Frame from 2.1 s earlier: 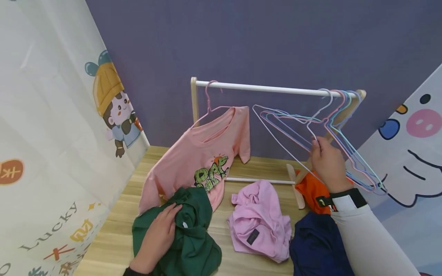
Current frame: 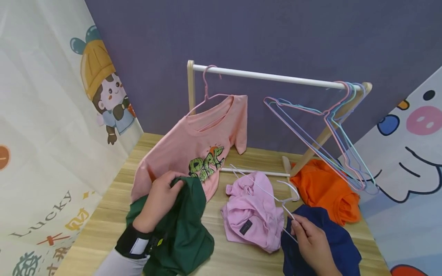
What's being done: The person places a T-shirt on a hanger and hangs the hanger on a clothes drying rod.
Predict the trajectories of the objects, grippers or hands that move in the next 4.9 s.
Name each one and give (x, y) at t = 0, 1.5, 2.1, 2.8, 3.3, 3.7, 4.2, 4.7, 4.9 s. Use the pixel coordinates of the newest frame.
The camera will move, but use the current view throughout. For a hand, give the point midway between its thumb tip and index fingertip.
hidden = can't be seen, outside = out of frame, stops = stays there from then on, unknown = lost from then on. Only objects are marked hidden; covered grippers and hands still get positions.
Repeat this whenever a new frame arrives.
dark green T-shirt: (180, 230) (183, 230) (183, 230) (189, 235) (203, 228) (207, 232) (205, 227) (214, 208) (218, 202)
white wire hanger: (275, 205) (261, 219) (260, 220) (256, 216) (258, 198) (255, 198) (250, 180) (253, 148) (256, 137)
left hand: (185, 179) (194, 184) (194, 189) (214, 200) (239, 184) (250, 190) (245, 173) (243, 139) (246, 127)
right hand: (296, 224) (289, 236) (286, 240) (277, 229) (273, 204) (270, 205) (280, 192) (246, 196) (241, 194)

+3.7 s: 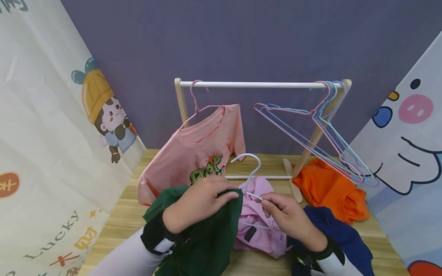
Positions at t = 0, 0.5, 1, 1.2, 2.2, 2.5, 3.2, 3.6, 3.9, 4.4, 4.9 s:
dark green T-shirt: (204, 238) (200, 232) (203, 212) (205, 206) (215, 207) (223, 203) (233, 200) (235, 206) (234, 211) (237, 217) (236, 221)
white wire hanger: (247, 201) (240, 183) (236, 152) (236, 142) (217, 144) (215, 145) (216, 158) (220, 168) (226, 174) (237, 184) (245, 186)
left hand: (241, 194) (235, 178) (225, 145) (225, 134) (206, 143) (206, 147) (209, 162) (217, 174) (222, 180) (232, 192) (238, 195)
right hand: (264, 207) (270, 193) (242, 200) (236, 198) (256, 190) (273, 178) (301, 168) (299, 169) (291, 173) (272, 185) (256, 196)

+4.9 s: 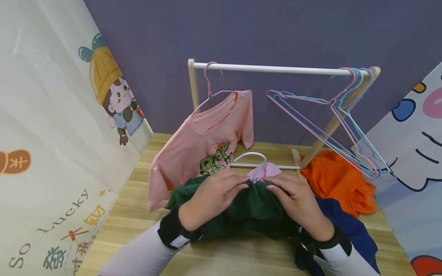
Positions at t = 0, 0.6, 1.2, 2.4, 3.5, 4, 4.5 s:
dark green T-shirt: (247, 211) (246, 209) (239, 208) (239, 203) (240, 207) (259, 183) (263, 187)
white wire hanger: (258, 176) (259, 174) (256, 169) (238, 164) (274, 171) (314, 139) (284, 130)
peach printed shirt on pink hanger: (203, 142) (203, 142) (203, 142) (203, 142) (203, 142) (191, 139) (199, 145)
left hand: (251, 186) (240, 179) (216, 176) (198, 174) (195, 170) (178, 134) (183, 136)
right hand: (268, 188) (276, 184) (283, 180) (307, 185) (312, 200) (344, 192) (317, 181)

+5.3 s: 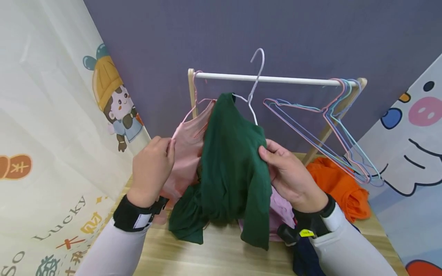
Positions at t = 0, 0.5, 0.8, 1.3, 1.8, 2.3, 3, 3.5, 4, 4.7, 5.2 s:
dark green T-shirt: (229, 169) (217, 179) (212, 182) (209, 184) (207, 184) (208, 171) stops
white wire hanger: (247, 104) (222, 95) (216, 102) (220, 114) (212, 115) stops
peach printed shirt on pink hanger: (186, 153) (187, 155) (185, 155) (185, 153) (183, 149) (181, 144) (180, 144) (180, 144) (180, 144) (165, 164) (165, 164)
left hand: (173, 143) (175, 143) (175, 144) (176, 144) (176, 145) (175, 144) (174, 145) (174, 145) (174, 144) (268, 201) (280, 226)
right hand: (260, 149) (221, 136) (205, 140) (202, 147) (193, 148) (209, 149) (319, 130) (336, 135) (332, 139) stops

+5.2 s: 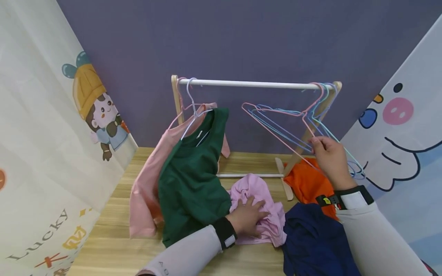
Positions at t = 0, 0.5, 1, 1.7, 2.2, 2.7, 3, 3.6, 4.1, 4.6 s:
pink wire hanger: (298, 130) (301, 123) (293, 147) (277, 187) (275, 190) (274, 190) (274, 189) (275, 190) (280, 186) (293, 189)
lilac-pink T-shirt: (259, 209) (256, 214) (245, 214) (243, 211) (240, 207) (238, 206) (238, 207) (239, 201) (239, 194) (236, 191)
left hand: (269, 228) (262, 230) (254, 235) (249, 236) (231, 226) (217, 227) (216, 228) (217, 212) (220, 191) (218, 180)
right hand: (315, 140) (318, 136) (317, 166) (298, 205) (294, 206) (294, 206) (294, 207) (293, 207) (301, 205) (317, 211)

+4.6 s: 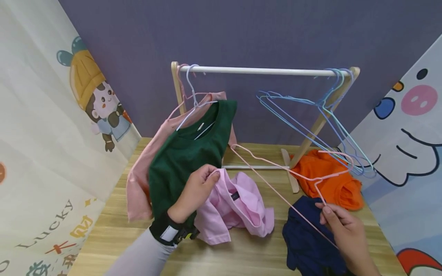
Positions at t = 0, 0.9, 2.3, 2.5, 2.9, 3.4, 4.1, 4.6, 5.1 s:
pink wire hanger: (300, 188) (292, 203) (287, 196) (278, 196) (278, 196) (292, 189) (277, 196) (275, 196) (269, 158)
left hand: (220, 175) (219, 177) (237, 188) (244, 189) (252, 187) (232, 171) (249, 187) (254, 188) (247, 162)
right hand: (325, 209) (322, 223) (319, 211) (310, 212) (310, 211) (324, 207) (308, 212) (301, 204) (256, 213)

